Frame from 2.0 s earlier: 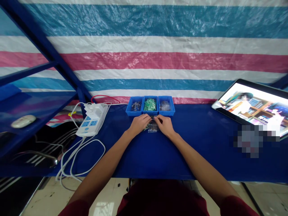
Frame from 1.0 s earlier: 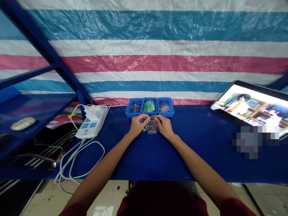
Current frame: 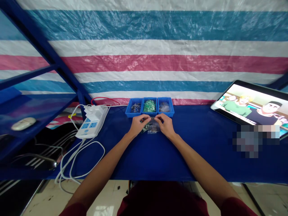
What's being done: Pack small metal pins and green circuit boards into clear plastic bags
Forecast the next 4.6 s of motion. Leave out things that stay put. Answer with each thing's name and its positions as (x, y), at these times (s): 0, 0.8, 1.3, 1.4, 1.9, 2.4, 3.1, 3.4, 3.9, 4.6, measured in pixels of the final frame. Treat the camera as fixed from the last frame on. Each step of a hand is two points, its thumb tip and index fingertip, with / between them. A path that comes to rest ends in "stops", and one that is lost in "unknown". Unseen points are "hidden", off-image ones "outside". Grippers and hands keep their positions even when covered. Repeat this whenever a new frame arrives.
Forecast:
left hand: (151, 119)/(151, 119) (152, 120)/(151, 119) (149, 117)/(148, 121) (150, 117)/(148, 120) (151, 119)/(150, 120) (143, 113)/(143, 123) (150, 122)/(150, 120) (148, 120)/(148, 120) (148, 120)/(148, 121) (148, 117)/(149, 118)
right hand: (155, 118)/(154, 120) (155, 118)/(154, 119) (154, 122)/(150, 115) (153, 122)/(150, 115) (155, 118)/(153, 119) (154, 119)/(155, 124) (158, 118)/(155, 118) (157, 118)/(154, 119) stops

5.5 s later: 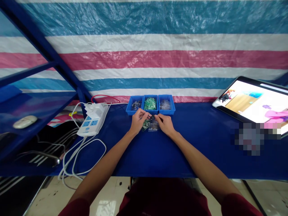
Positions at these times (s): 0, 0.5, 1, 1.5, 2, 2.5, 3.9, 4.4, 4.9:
left hand: (149, 113)/(146, 116) (150, 114)/(151, 114) (151, 116)/(149, 114) (149, 113)/(149, 113) (152, 117)/(151, 117) (151, 116)/(151, 115) (130, 107)/(132, 104) (146, 119)/(144, 117) (146, 120)/(143, 119)
right hand: (155, 116)/(156, 122) (156, 115)/(156, 121) (152, 119)/(152, 121) (154, 117)/(154, 121) (157, 115)/(155, 118) (153, 118)/(152, 119) (157, 115)/(154, 113) (156, 116)/(152, 117) (155, 117)/(152, 118)

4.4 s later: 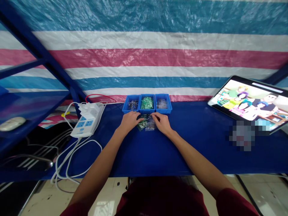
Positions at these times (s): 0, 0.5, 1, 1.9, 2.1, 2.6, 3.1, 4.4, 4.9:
small green circuit board: hidden (143, 120) (143, 115) (146, 117) (148, 115) stops
left hand: (143, 119)/(140, 116) (143, 120)/(140, 119) (144, 116)/(142, 114) (147, 115)/(146, 116) (148, 116)/(148, 114) (148, 116)/(148, 114) (145, 115)/(148, 114) (147, 116)/(148, 115) (147, 114)/(145, 110)

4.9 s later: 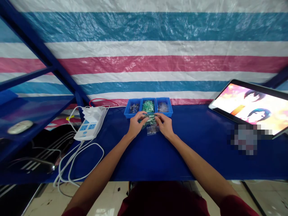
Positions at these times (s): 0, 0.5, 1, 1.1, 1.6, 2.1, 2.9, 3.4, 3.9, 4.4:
right hand: (156, 117)/(153, 116) (154, 118)/(153, 121) (155, 119)/(152, 113) (155, 118)/(152, 117) (157, 118)/(153, 112) (155, 118)/(153, 119) (155, 117)/(153, 122) (154, 119)/(152, 119) (156, 119)/(153, 112) (156, 118)/(152, 114)

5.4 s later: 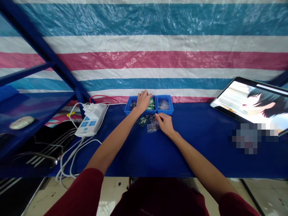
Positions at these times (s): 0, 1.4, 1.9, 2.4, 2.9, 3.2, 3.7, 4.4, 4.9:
small clear plastic bag: (153, 127) (153, 123) (154, 118) (152, 115) (151, 119) (151, 119) (151, 116) stops
left hand: (150, 101)/(152, 99) (151, 125)/(148, 120) (152, 118)/(151, 110) (153, 115)/(151, 119) (149, 118)/(148, 121) (150, 119)/(150, 119) (149, 115)/(148, 114) (151, 116)/(150, 117) (150, 115)/(149, 110)
right hand: (156, 114)/(156, 121) (153, 121)/(154, 123) (156, 114)/(155, 116) (155, 115)/(154, 113) (154, 117)/(152, 117) (153, 117)/(152, 117) (156, 116)/(152, 112) (156, 115)/(152, 115) (154, 117)/(151, 114)

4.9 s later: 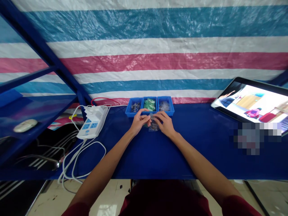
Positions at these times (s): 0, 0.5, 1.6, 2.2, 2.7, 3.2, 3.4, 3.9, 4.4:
left hand: (151, 116)/(150, 112) (150, 116)/(150, 119) (151, 117)/(151, 113) (151, 117)/(150, 114) (152, 118)/(151, 118) (149, 115)/(148, 117) (149, 115)/(148, 116) (150, 122)/(150, 119) (148, 122)/(150, 119)
right hand: (155, 119)/(151, 116) (157, 117)/(153, 111) (156, 119)/(152, 115) (157, 118)/(152, 114) (156, 117)/(153, 118) (154, 119)/(152, 114) (155, 117)/(154, 120) (160, 113)/(158, 113) (158, 117)/(154, 117)

